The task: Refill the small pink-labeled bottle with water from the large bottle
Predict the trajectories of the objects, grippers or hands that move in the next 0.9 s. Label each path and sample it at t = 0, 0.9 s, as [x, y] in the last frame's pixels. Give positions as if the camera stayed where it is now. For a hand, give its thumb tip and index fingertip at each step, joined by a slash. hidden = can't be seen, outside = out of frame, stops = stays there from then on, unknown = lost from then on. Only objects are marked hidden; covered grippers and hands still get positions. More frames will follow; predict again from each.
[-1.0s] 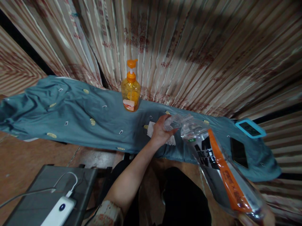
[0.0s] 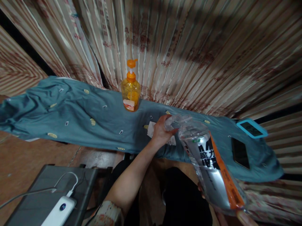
right hand: [234, 206]/[217, 188] [241, 205]/[213, 176]

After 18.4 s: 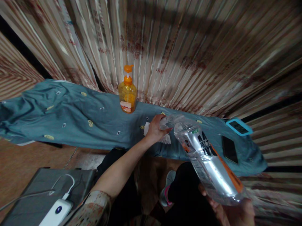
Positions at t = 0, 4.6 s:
right hand: [244, 198]/[219, 174] [249, 190]/[219, 169]

